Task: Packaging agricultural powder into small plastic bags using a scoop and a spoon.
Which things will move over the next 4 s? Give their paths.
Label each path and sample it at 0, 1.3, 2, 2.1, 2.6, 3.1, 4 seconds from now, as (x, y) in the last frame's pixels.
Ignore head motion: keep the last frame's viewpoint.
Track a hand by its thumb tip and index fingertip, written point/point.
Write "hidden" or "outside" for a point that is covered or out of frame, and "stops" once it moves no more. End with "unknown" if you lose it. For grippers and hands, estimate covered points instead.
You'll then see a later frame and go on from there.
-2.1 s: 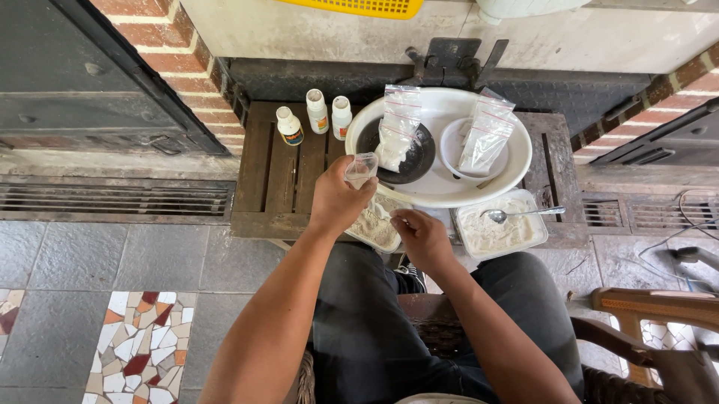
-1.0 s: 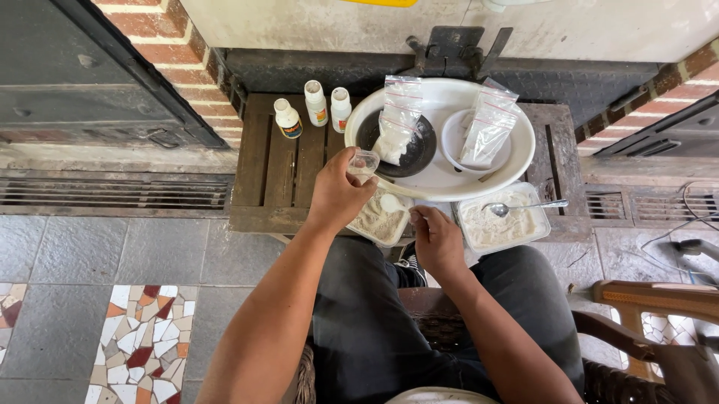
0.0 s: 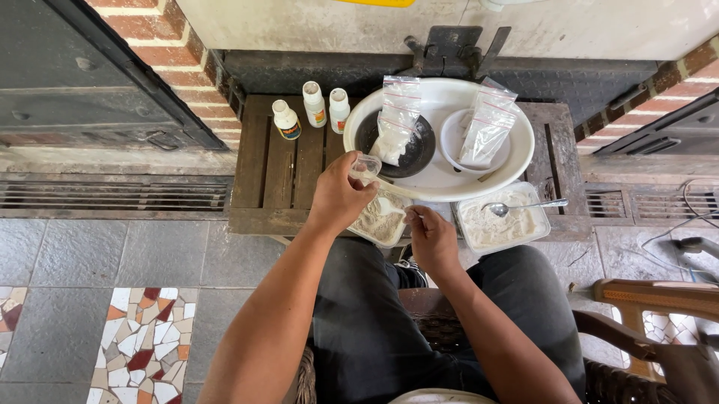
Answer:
white plastic spoon: (393, 209) (399, 173) (412, 204) (395, 202) (384, 207) (407, 206) (400, 214)
right hand: (411, 211)/(408, 209) (436, 168)/(423, 172) (449, 209)/(436, 210) (424, 210)/(415, 206) (396, 209)/(388, 206) (424, 215)/(420, 211) (423, 214)/(417, 214)

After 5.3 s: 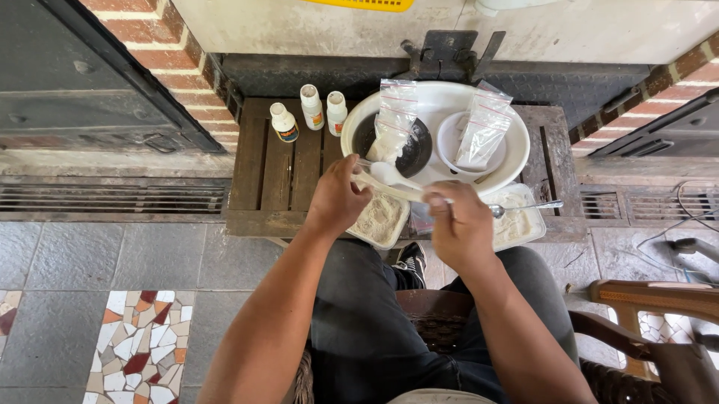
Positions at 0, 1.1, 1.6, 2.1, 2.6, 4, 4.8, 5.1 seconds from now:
small clear plastic measuring cup: (363, 175) (352, 162) (351, 161) (353, 163) (355, 164) (359, 167) stops
white plastic spoon: (401, 181) hidden hidden (363, 206) (373, 209) (389, 213) stops
left hand: (367, 190)/(355, 158) (357, 175)/(339, 146) (355, 173)/(337, 145) (359, 177)/(341, 147) (360, 176)/(342, 147) (364, 180)/(347, 151) stops
right hand: (436, 196)/(426, 190) (379, 201)/(375, 199) (375, 196)/(370, 194) (367, 203)/(365, 202) (393, 206)/(388, 204) (407, 219)/(402, 213) (405, 219)/(401, 215) (401, 221)/(397, 217)

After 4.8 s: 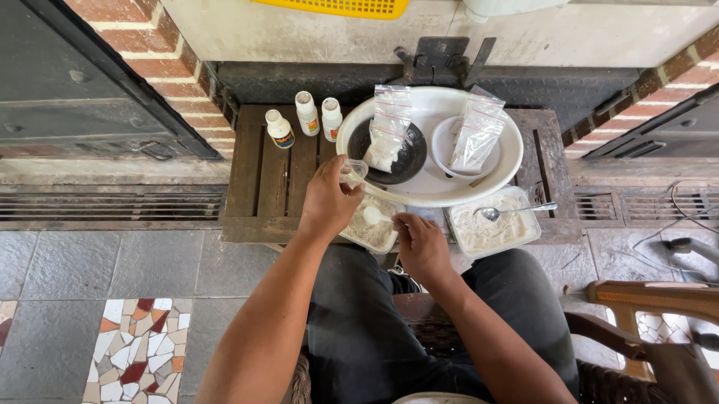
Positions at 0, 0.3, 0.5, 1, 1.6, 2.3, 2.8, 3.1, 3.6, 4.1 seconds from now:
small clear plastic measuring cup: (353, 174) (353, 174) (353, 173) (353, 174) (353, 175) (353, 174) (361, 183) (364, 184) (352, 174) (352, 174)
white plastic spoon: (383, 218) (380, 219) (384, 218) (386, 218) (388, 218) (405, 212) (394, 179) (377, 193) (384, 213) (370, 222)
left hand: (359, 187)/(342, 158) (358, 186)/(342, 157) (359, 188)/(342, 158) (358, 186)/(341, 158) (358, 186)/(341, 158) (359, 189)/(342, 160) (365, 199)/(354, 168) (368, 201)/(358, 169) (358, 189)/(341, 159) (357, 188)/(341, 160)
right hand: (399, 223)/(396, 219) (395, 225)/(392, 221) (400, 224)/(396, 221) (399, 223)/(395, 222) (405, 220)/(400, 215) (444, 212)/(429, 213) (430, 175)/(416, 177) (388, 201)/(384, 196) (406, 223)/(399, 216) (378, 222)/(371, 219)

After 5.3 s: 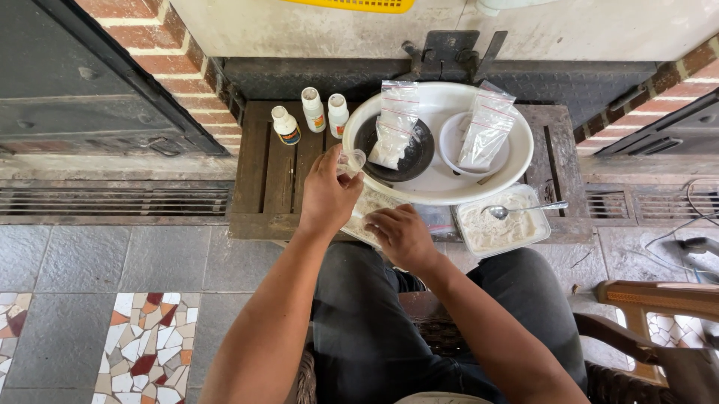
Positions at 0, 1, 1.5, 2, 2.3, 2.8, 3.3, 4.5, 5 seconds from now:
small clear plastic measuring cup: (352, 163) (358, 170) (358, 170) (358, 170) (358, 171) (358, 171) (360, 171) (370, 182) (357, 170)
white plastic spoon: (363, 218) (387, 221) (397, 218) (400, 222) (403, 219) (401, 219) (401, 220) (385, 192) (409, 214)
left hand: (355, 175)/(336, 148) (362, 182)/(345, 154) (365, 184)/(347, 155) (364, 184)/(348, 155) (363, 184)/(348, 155) (364, 184)/(348, 156) (364, 185)/(348, 155) (372, 197)/(362, 164) (363, 186)/(347, 156)
right hand: (364, 225)/(364, 220) (405, 225)/(402, 221) (410, 232)/(405, 226) (417, 231)/(412, 228) (419, 227)/(415, 224) (421, 223)/(417, 221) (421, 222)/(417, 219) (402, 196)/(393, 197) (446, 221)/(437, 219)

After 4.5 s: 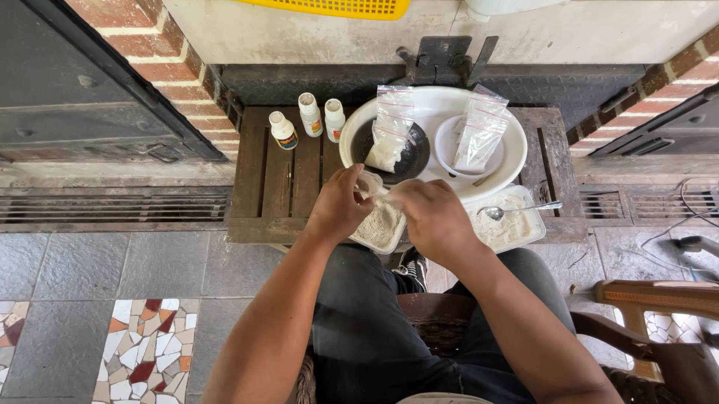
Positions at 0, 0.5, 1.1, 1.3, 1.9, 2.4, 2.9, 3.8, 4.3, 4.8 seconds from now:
small clear plastic measuring cup: (367, 185) (354, 174) stops
white plastic spoon: (382, 194) (406, 216) (371, 218) (371, 209) (368, 208) (380, 214) (371, 211) (366, 223) stops
left hand: (369, 200)/(360, 167) (361, 189)/(344, 160) stops
right hand: (398, 199)/(389, 200) (443, 223)/(433, 221) (381, 218)/(377, 215) (383, 213)/(380, 213) (377, 214)/(375, 213) (392, 226)/(384, 225) (380, 225)/(376, 225) (374, 232)/(371, 229) (375, 235)/(373, 236) (383, 238)/(379, 236)

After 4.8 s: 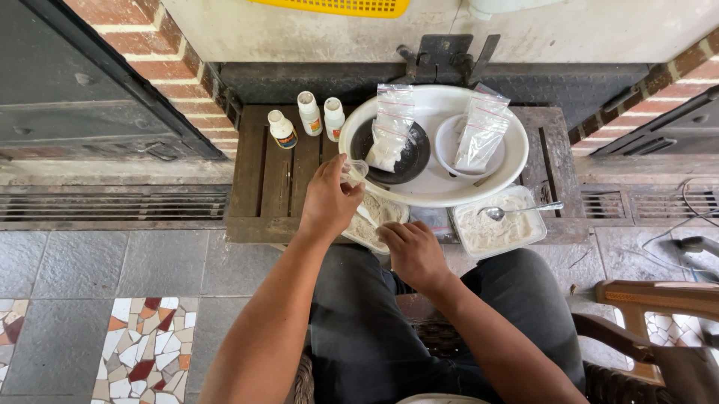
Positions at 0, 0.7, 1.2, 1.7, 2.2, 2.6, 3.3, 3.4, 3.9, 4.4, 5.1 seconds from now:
white plastic spoon: (370, 220) (379, 222) (381, 227) (384, 227) (391, 223) (399, 216) (385, 215) (384, 211) (384, 213) (382, 215) (387, 219)
right hand: (381, 238)/(378, 236) (394, 236)/(390, 236) (401, 242)/(393, 239) (403, 241)/(395, 238) (409, 235)/(401, 230) (413, 230)/(406, 227) (402, 228)/(394, 222) (399, 226)/(393, 220) (400, 223)/(394, 220) (399, 227)/(395, 223) (412, 220)/(404, 216)

